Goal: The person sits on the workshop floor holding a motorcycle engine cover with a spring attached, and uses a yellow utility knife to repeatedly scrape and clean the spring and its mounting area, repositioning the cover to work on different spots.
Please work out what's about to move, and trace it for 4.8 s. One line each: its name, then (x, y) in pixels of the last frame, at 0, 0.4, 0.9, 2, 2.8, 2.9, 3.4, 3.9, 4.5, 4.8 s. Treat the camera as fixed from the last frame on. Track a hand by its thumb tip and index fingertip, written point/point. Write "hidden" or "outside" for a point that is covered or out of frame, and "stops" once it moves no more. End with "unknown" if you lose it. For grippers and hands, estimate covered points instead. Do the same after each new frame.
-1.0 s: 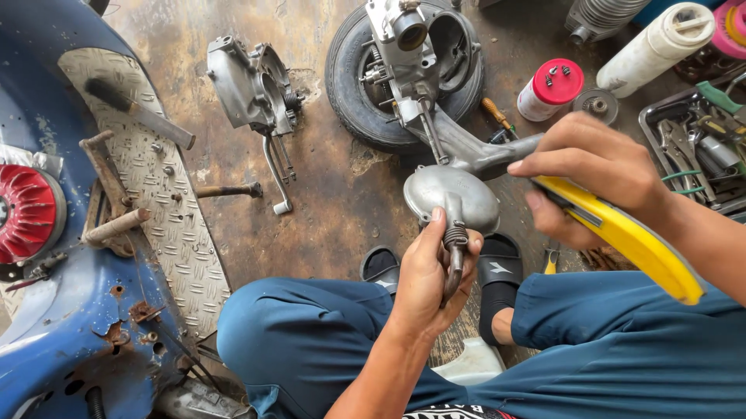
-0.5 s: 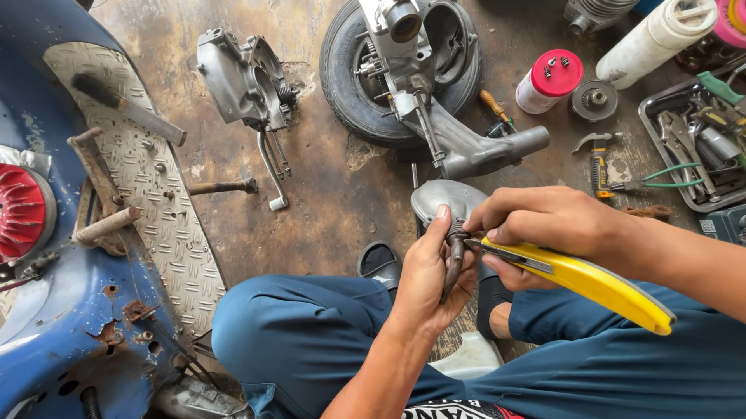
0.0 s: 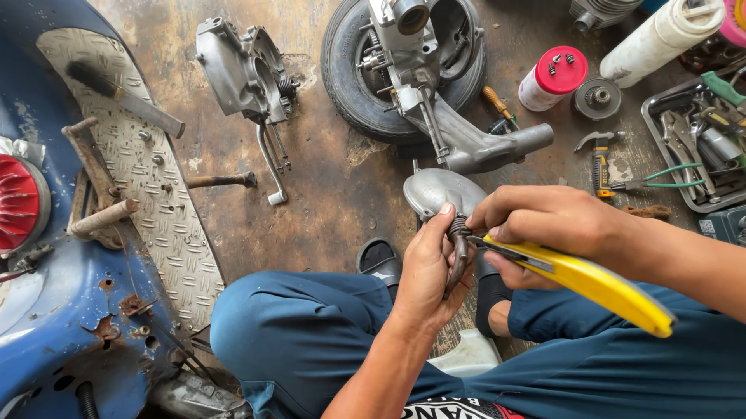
round silver engine cover with spring lever: (445, 204) (442, 200) (421, 195) (430, 201) (432, 202) (432, 201) (435, 202) (435, 200) (433, 199) (448, 197)
yellow utility knife: (576, 276) (579, 258) (562, 247) (568, 208) (564, 215) (562, 214) (569, 214) (575, 217) (565, 214) (592, 215)
left hand: (443, 209)/(458, 224) (445, 210)/(455, 223) (441, 210)/(439, 213) (444, 212)/(455, 216) (445, 214)/(456, 218) (445, 214)/(456, 216) (443, 211)/(453, 230) (442, 212)/(452, 229) (445, 212)/(454, 222) (443, 216)/(456, 223)
right hand: (499, 257)/(510, 243) (499, 248)/(509, 234) (480, 240)/(494, 231) (494, 240)/(480, 226) (494, 244)/(479, 227) (493, 243)/(480, 224) (495, 242)/(480, 224) (495, 243)/(484, 224) (491, 242)/(484, 222) (499, 236)/(491, 220)

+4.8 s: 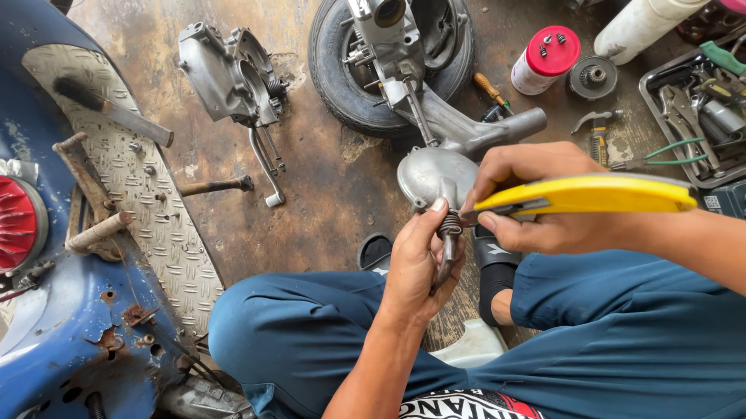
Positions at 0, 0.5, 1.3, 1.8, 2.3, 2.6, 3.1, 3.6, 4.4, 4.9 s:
round silver engine cover with spring lever: (439, 186) (440, 182) (476, 193) (359, 154) (342, 157) (342, 161) (335, 162) (334, 160) (364, 146) (364, 145)
yellow utility knife: (583, 196) (575, 205) (611, 185) (585, 203) (555, 244) (555, 246) (553, 245) (557, 245) (567, 220) (558, 214)
left hand: (435, 206)/(449, 212) (434, 204)/(443, 215) (483, 227)/(513, 242) (409, 204)/(405, 167) (411, 210)/(401, 181) (408, 210)/(393, 179) (407, 213)/(393, 179) (416, 213)/(396, 180) (416, 217)/(407, 170) (417, 221)/(412, 172)
right hand: (490, 223)/(481, 208) (490, 235)/(479, 219) (509, 202)/(502, 173) (482, 226)/(479, 196) (471, 239)/(470, 215) (472, 238)/(471, 217) (471, 240)/(469, 219) (473, 236)/(471, 217) (475, 233)/(469, 203) (467, 233)/(464, 206)

